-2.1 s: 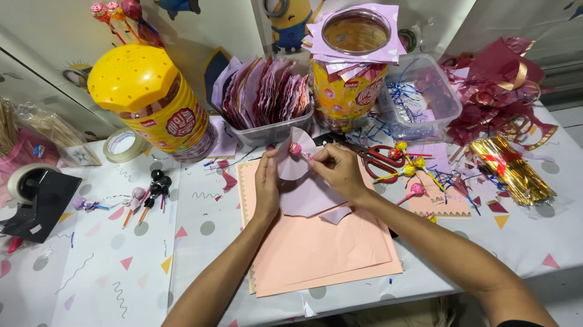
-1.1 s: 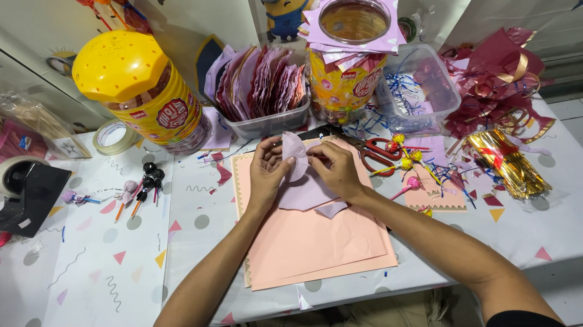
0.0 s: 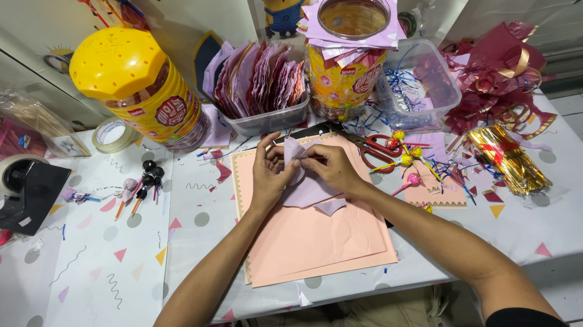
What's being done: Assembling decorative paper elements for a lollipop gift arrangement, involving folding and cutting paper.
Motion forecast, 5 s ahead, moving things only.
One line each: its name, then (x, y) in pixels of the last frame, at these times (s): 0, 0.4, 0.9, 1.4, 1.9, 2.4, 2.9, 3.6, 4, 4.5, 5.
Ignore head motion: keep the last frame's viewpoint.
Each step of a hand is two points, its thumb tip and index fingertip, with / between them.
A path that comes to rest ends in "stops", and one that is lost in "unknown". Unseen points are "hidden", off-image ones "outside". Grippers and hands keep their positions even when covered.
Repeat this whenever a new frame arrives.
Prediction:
pink lollipop: hidden hidden hidden hidden hidden hidden hidden (306, 172) (296, 159) (305, 157) (317, 152)
round lilac paper wrapper: (293, 158) (307, 152) (298, 152) (297, 152) (295, 154) (306, 156) (304, 159) (306, 172) (296, 159) (305, 157) (317, 152)
left hand: (299, 162)/(276, 132) (297, 161)/(296, 145) (296, 156)/(288, 144) (292, 155)/(284, 141) (297, 160)/(279, 139) (301, 164)/(299, 151) (315, 177)/(298, 137) (335, 164)/(324, 174) (318, 147)/(304, 159) (315, 160)/(300, 154) (318, 159)/(315, 146)
right hand: (299, 158)/(300, 159) (311, 149)/(310, 151) (303, 154)/(304, 152) (312, 155)/(310, 142) (299, 157)/(300, 154) (311, 150)/(313, 155) (308, 160)/(306, 160) (304, 169)/(304, 170) (318, 148)/(311, 135) (303, 165)/(306, 154) (314, 152)/(316, 145)

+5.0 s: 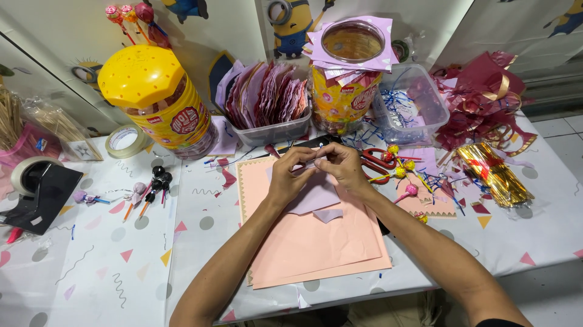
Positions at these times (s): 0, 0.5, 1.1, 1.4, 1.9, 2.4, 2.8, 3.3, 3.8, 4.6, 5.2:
pink lollipop: (318, 162) (316, 159) (320, 161) (318, 161) (319, 161) (318, 161) (306, 154) (292, 147) (295, 149) stops
round lilac paper wrapper: (318, 162) (316, 159) (320, 161) (318, 161) (319, 161) (318, 161) (306, 154) (292, 146) (295, 148) stops
thin twist tie: hidden hidden hidden hidden hidden hidden hidden hidden hidden (403, 91) (394, 78)
left hand: (319, 168)/(316, 156) (314, 164)/(309, 162) (319, 170)/(313, 162) (320, 165)/(316, 162) (319, 166)/(315, 164) (317, 165)/(315, 167) (317, 166)/(316, 164) (287, 148)/(291, 156) (289, 149)/(293, 157) (287, 149)/(293, 152) (289, 151)/(293, 158)
right hand: (314, 161)/(316, 155) (315, 166)/(312, 154) (318, 162)/(317, 153) (319, 160)/(316, 156) (318, 159)/(318, 162) (318, 158)/(319, 163) (318, 157)/(318, 157) (410, 115)/(411, 112) (401, 118)/(384, 118) (407, 89)/(406, 85) (397, 79)/(394, 76)

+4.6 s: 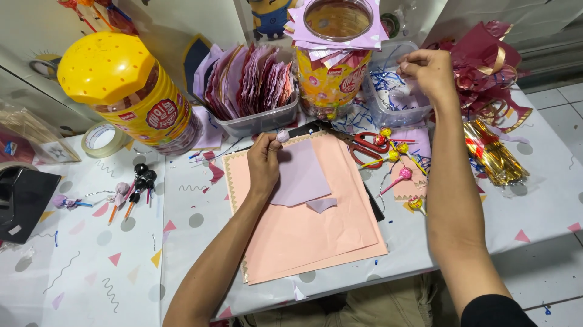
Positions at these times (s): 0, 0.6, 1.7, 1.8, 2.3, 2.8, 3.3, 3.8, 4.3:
pink lollipop: (282, 137) (286, 140) (283, 136) (285, 136) (289, 137) (290, 135) (285, 132) (284, 124) (284, 127)
round lilac paper wrapper: (282, 136) (286, 139) (282, 135) (285, 136) (289, 137) (289, 134) (285, 131) (284, 123) (284, 126)
thin twist tie: (397, 69) (387, 55) (285, 146) (288, 146) (287, 148) (288, 146) (285, 144) stops
right hand: (401, 66)/(399, 62) (390, 56)/(387, 53) (287, 134)/(283, 127) (283, 138)/(280, 133) (288, 140)/(284, 136) (291, 134)/(286, 133) (285, 138)/(283, 137) (287, 131)/(285, 134) (287, 134)/(283, 140)

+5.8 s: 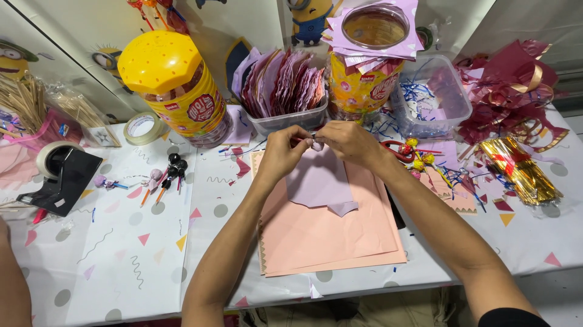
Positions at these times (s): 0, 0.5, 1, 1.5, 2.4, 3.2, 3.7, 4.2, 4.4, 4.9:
pink lollipop: (317, 144) (318, 144) (326, 150) (325, 150) (311, 126) (308, 120) (310, 122) (306, 130) (306, 135) (300, 148)
round lilac paper wrapper: (317, 144) (318, 144) (326, 150) (325, 150) (311, 125) (308, 119) (310, 121) (306, 130) (305, 134) (298, 146)
left hand: (311, 142)/(313, 138) (309, 139)/(311, 135) (316, 145)/(318, 144) (317, 143)/(316, 140) (303, 130)/(306, 128) (309, 130)/(298, 115) (317, 132)/(307, 116) (315, 135)/(314, 125) (307, 139)/(308, 136) (308, 150)/(308, 132)
right hand: (317, 135)/(319, 140) (317, 133)/(317, 140) (320, 139)/(318, 142) (320, 136)/(320, 142) (313, 135)/(312, 144) (317, 124)/(310, 129) (319, 124)/(319, 131) (319, 131)/(312, 136) (316, 134)/(314, 141) (310, 146)/(306, 148)

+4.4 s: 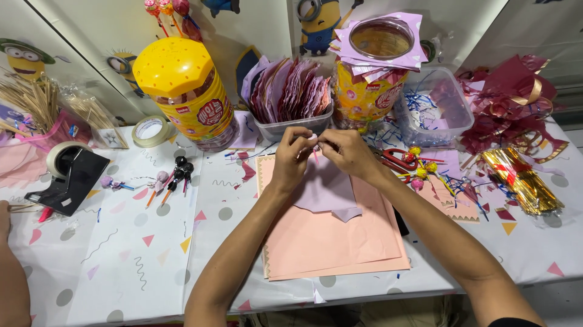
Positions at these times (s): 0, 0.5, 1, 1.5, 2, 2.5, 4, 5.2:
pink lollipop: (312, 140) (306, 153) (298, 150) (202, 156) (170, 188) (181, 191) stops
round lilac paper wrapper: (312, 139) (304, 151) (298, 150) (202, 156) (170, 188) (181, 189) stops
lilac paper offcut with round hole: (347, 214) (347, 214) (347, 214) (347, 214) (347, 214) (347, 214) (344, 180) (331, 185)
lilac paper sheet: (324, 183) (324, 183) (324, 183) (324, 183) (324, 183) (321, 178) (307, 168) (307, 163)
left hand: (313, 145)/(314, 142) (313, 155)/(314, 138) (311, 155)/(297, 138) (206, 161)/(199, 140) (175, 196)/(161, 186) (318, 204)/(314, 190) (314, 174)/(309, 160) (326, 179)/(313, 162)
right hand: (322, 140)/(320, 147) (315, 151)/(311, 153) (311, 159)/(305, 157) (325, 179)/(317, 172) (329, 195)/(327, 188) (344, 206)/(349, 198) (337, 172)/(333, 169) (327, 185)/(327, 180)

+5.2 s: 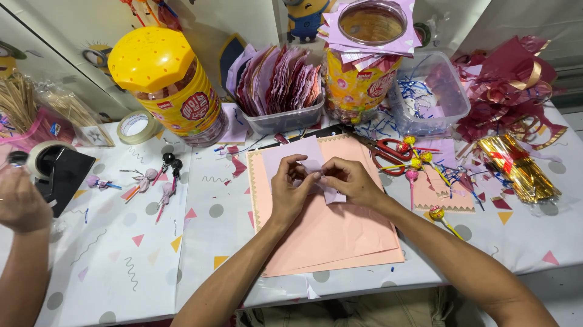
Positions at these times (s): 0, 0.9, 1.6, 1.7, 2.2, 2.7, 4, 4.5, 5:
lilac paper offcut with round hole: (323, 182) (331, 172) (326, 157) (332, 149) (381, 18) (378, 21) (381, 21) (385, 18) (381, 16)
left hand: (319, 174)/(305, 157) (301, 170)/(310, 168) (308, 178)/(297, 141) (305, 169)/(298, 129) outside (330, 18)/(352, 3) (375, 13)/outside (360, 36)/(369, 4) (357, 40)/(351, 10)
right hand: (320, 180)/(320, 175) (345, 148)/(343, 147) (356, 141)/(351, 139) (360, 135)/(354, 122) (420, 21)/(417, 5) (410, 28)/(409, 10) (410, 23)/(405, 11) (395, 43)/(406, 3) (406, 39)/(398, 28)

